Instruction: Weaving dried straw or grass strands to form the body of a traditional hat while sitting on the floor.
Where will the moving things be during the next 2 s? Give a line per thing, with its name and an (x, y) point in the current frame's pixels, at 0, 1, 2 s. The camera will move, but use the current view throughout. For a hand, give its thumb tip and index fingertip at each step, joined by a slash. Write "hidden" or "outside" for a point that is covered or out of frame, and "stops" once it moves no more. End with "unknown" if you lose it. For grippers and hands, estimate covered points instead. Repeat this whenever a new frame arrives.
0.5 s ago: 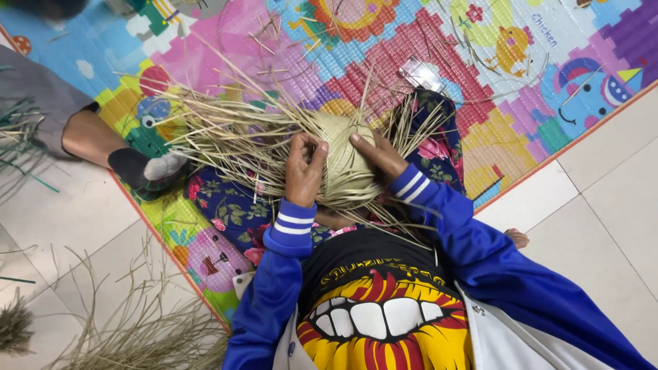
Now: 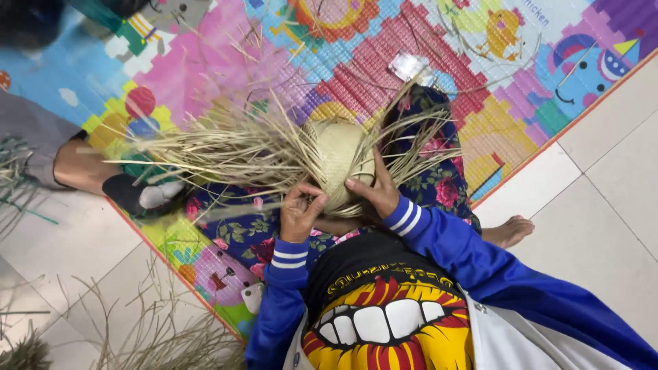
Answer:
right hand: (341, 183)/(367, 143) (374, 178)/(373, 165) (327, 185)/(326, 185)

